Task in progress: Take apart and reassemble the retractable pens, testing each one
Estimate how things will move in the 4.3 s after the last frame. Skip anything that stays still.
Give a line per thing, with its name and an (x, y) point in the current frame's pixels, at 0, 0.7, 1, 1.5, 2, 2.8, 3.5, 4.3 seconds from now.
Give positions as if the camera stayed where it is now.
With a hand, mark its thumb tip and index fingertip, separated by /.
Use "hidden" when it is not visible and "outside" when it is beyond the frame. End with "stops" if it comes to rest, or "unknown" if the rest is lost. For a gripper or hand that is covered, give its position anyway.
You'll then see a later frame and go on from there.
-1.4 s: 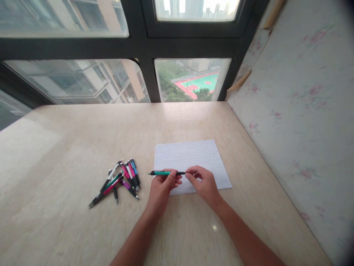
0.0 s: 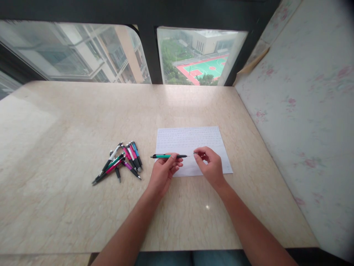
green pen barrel: (162, 156) (159, 163) (159, 163) (165, 160) (159, 159) (163, 161) stops
silver pen tip cone: (195, 154) (181, 151) stops
black rubber grip sleeve: (181, 156) (178, 164) (178, 164) (183, 160) (191, 150) (182, 152) stops
black lower pen tube: hidden hidden hidden hidden (175, 155) (181, 159) stops
left hand: (177, 154)/(177, 156) (175, 162)/(176, 163) (175, 162)/(175, 161) (171, 159)/(174, 161) (164, 157)/(166, 158) (169, 159)/(172, 160) (173, 162)/(176, 162) (172, 160)/(173, 161)
right hand: (196, 155)/(194, 154) (184, 151)/(180, 151) (187, 153)/(184, 158) (187, 157)/(187, 167) (194, 153)/(193, 151) (191, 154)/(188, 152) (183, 164)/(186, 170) (185, 163)/(186, 164)

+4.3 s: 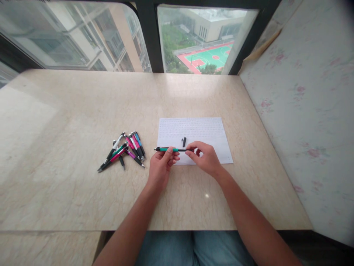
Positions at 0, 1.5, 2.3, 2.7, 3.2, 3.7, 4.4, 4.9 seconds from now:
black lower pen tube: (184, 150) (184, 147) (196, 144) (193, 145) (197, 149) (201, 145) (189, 140) (187, 141)
left hand: (173, 149)/(175, 150) (170, 147)/(172, 149) (163, 146)/(166, 147) (166, 146)/(169, 148) (170, 150)/(174, 151) (167, 148)/(169, 150) stops
right hand: (187, 151)/(187, 153) (192, 149)/(189, 150) (201, 144)/(201, 143) (199, 145)/(200, 144) (201, 149)/(203, 148) (207, 144)/(208, 143) (192, 147)/(186, 144) (192, 147)/(187, 142)

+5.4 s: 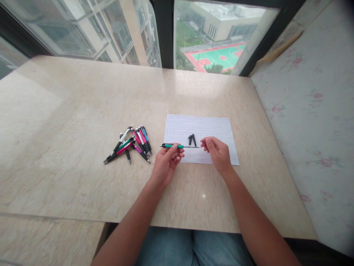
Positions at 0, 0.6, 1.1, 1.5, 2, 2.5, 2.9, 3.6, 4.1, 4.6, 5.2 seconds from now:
thin ink refill: (190, 147) (191, 148) (189, 146) (190, 150) (190, 150) (192, 150) (200, 149) (202, 140) stops
small metal spring: (196, 147) (195, 149) (202, 143) stops
small white click piece: hidden hidden hidden hidden hidden hidden hidden hidden hidden (190, 150) (210, 137)
left hand: (178, 145)/(180, 146) (183, 148)/(181, 146) (179, 145)/(177, 144) (181, 147)/(180, 146) (182, 147)/(181, 146) (182, 147)/(181, 146) (180, 145)/(178, 145) (182, 146)/(180, 145) (185, 149)/(184, 149) stops
right hand: (206, 140)/(200, 143) (196, 150)/(195, 151) (204, 143)/(202, 141) (202, 143)/(199, 142) (202, 143)/(198, 143) (198, 147)/(194, 145) (207, 151)/(204, 153) (204, 146)/(202, 141) (190, 149)/(187, 151) (191, 149)/(188, 150) (211, 140)/(209, 138)

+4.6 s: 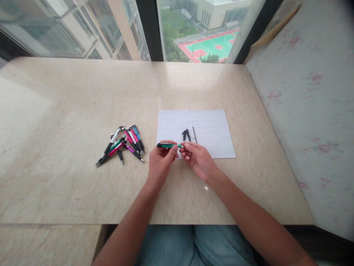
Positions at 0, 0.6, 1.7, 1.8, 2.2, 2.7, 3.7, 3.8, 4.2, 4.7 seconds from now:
green pen barrel: (169, 146) (169, 146) (171, 146) (172, 146) (186, 135) (202, 132) (202, 132) (202, 132) (202, 132) (191, 134)
small white click piece: (183, 146) (204, 132) hidden hidden hidden hidden hidden hidden hidden hidden
left hand: (178, 147)/(176, 146) (178, 147)/(177, 145) (181, 148)/(177, 146) (180, 148)/(177, 147) (183, 149)/(181, 145) (183, 150)/(182, 147) (182, 150)/(179, 161) (182, 151)/(178, 162) (185, 153)/(185, 166) (186, 153)/(185, 150)
right hand: (184, 145)/(181, 147) (206, 134)/(203, 132) (193, 141)/(189, 140) (186, 149)/(181, 146) (197, 141)/(194, 140) (207, 138)/(206, 141) (181, 153)/(187, 166) (181, 154)/(187, 166) (205, 139)/(204, 135) (197, 143)/(194, 141)

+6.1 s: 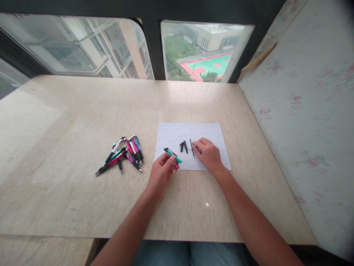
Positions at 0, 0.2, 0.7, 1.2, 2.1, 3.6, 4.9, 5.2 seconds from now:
green pen barrel: (173, 155) (172, 155) (168, 154) (170, 155) (167, 154) (169, 155) (164, 153) (165, 153)
small white click piece: hidden hidden (190, 148) (183, 156) (188, 172) (182, 157) hidden hidden
left hand: (176, 157)/(177, 159) (175, 157)/(176, 160) (172, 155)/(172, 155) (174, 157)/(174, 155) (172, 155)/(172, 154) (174, 157)/(174, 155) (167, 154)/(166, 155) (168, 154)/(167, 155)
right hand: (195, 146)/(192, 146) (195, 146)/(193, 146) (192, 150)/(189, 150) (184, 158)/(182, 158) (196, 175)/(189, 175) (185, 159)/(183, 158) (197, 152)/(198, 153) (199, 150)/(198, 152)

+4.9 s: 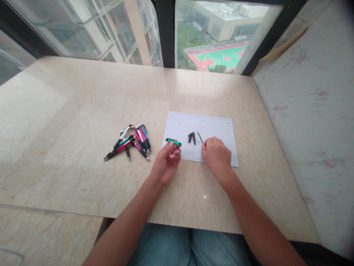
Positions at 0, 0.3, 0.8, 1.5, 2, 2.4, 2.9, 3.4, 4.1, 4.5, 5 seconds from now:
thin ink refill: (201, 139) (201, 137) (197, 140) (193, 143) (192, 145) (193, 146) (191, 143) (190, 144) (188, 142) (190, 143) (192, 144)
left hand: (175, 143)/(175, 144) (177, 144)/(176, 144) (172, 141)/(171, 141) (175, 142)/(174, 142) (180, 145)/(178, 143) (182, 147)/(180, 144) (178, 145)/(176, 142) (178, 144)/(176, 143) (176, 142)/(173, 142) (178, 143)/(176, 142) (181, 145)/(179, 143)
right hand: (205, 145)/(206, 146) (207, 142)/(206, 144) (206, 142)/(206, 143) (203, 146)/(203, 146) (201, 146)/(200, 148) (199, 146)/(200, 151) (202, 143)/(200, 141) (203, 141)/(201, 141) (204, 143)/(203, 142) (201, 145)/(200, 144) (199, 147)/(198, 145)

